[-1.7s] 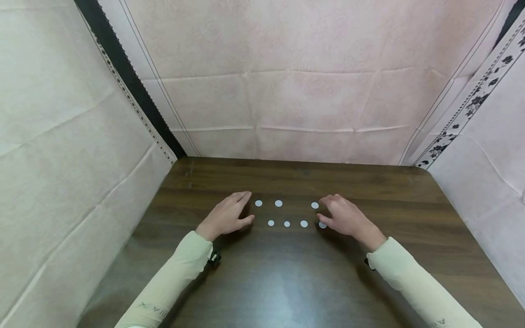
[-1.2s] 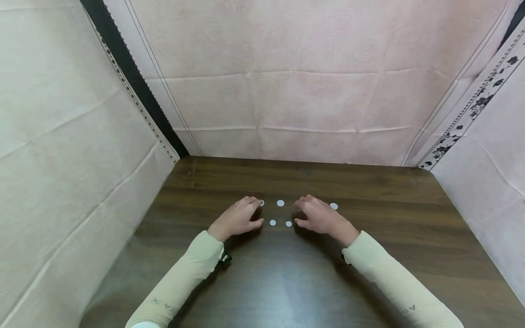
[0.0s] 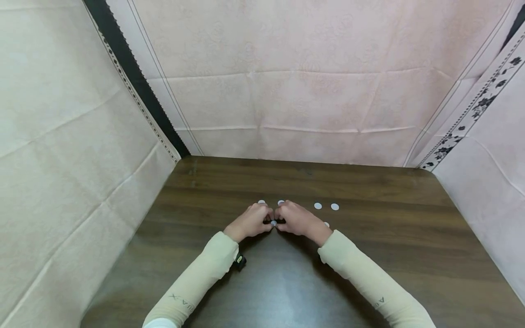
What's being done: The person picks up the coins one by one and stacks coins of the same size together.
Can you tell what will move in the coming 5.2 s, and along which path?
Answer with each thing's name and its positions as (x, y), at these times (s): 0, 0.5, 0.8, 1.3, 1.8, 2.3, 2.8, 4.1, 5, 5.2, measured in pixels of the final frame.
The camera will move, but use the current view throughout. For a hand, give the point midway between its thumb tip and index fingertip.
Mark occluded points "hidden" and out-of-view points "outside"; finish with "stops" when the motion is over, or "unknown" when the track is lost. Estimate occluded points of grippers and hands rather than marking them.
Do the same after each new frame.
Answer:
small silver coin: (290, 224) (290, 224) (290, 224) (290, 224) (290, 224) (289, 224) (289, 224) (288, 225) (275, 229) (274, 229)
right hand: (275, 225) (274, 228) (274, 232) (276, 232) (285, 226) (289, 228) (289, 227) (287, 227) (275, 232) (274, 232)

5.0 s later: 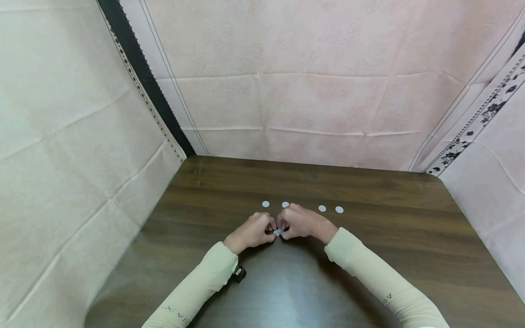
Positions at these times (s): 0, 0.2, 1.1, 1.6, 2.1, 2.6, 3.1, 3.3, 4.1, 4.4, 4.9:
right hand: (280, 233) (279, 233) (276, 234) (276, 234) (277, 234) (277, 234) (277, 234) (281, 230) (308, 225) (309, 227) (313, 227)

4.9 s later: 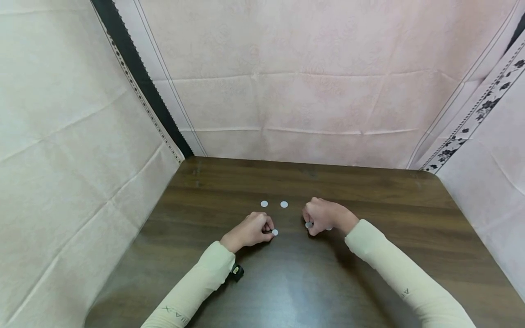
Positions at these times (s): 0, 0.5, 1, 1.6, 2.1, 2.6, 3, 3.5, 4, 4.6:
silver coin: (308, 225) (300, 226) (294, 231) stops
left hand: (271, 233) (271, 234) (271, 233) (274, 230) (286, 232) stops
right hand: (311, 226) (300, 229) (295, 233) (293, 236) (294, 234) (295, 235) (298, 232) (315, 226) (330, 225) (332, 226)

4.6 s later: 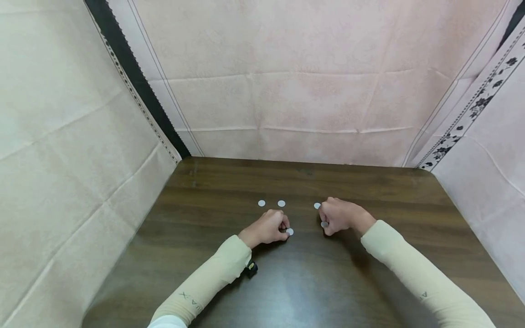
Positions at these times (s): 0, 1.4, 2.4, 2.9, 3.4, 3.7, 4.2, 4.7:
silver coin: (324, 224) (296, 228) (290, 230) stops
left hand: (287, 232) (286, 233) (286, 232) (285, 232) (285, 232) (284, 232) (283, 229) (263, 207)
right hand: (328, 225) (297, 230) (291, 232) stops

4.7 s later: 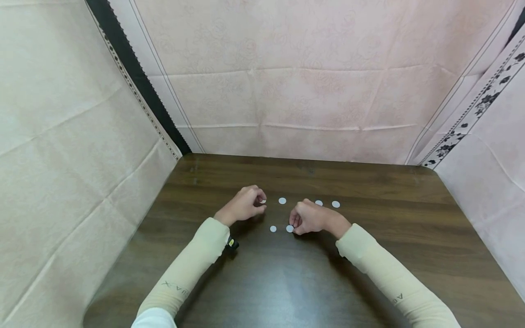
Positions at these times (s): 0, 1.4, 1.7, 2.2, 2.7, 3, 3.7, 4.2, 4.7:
silver coin: (262, 201) (263, 200) (263, 200) (261, 203) (260, 212) (259, 220) (258, 227) stops
left hand: (264, 204) (262, 201) (261, 201) (260, 205) (258, 214) (257, 221) (257, 229) stops
right hand: (291, 231) (292, 230) (292, 230) (292, 230) (292, 230) (292, 230) (292, 230) (293, 223) (287, 207)

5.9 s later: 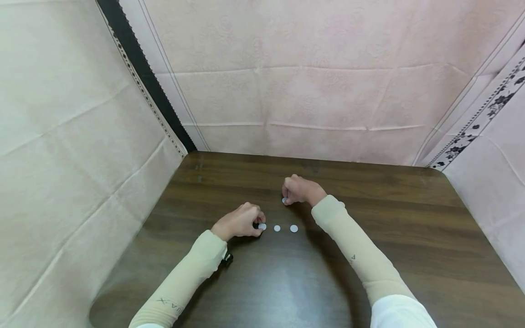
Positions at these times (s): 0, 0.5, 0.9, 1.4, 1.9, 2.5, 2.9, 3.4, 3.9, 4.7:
silver coin: (285, 200) (285, 200) (286, 202) (286, 208) (282, 215) (270, 223) (266, 224) stops
right hand: (283, 202) (285, 203) (284, 205) (284, 210) (281, 217) (269, 225) (265, 226) stops

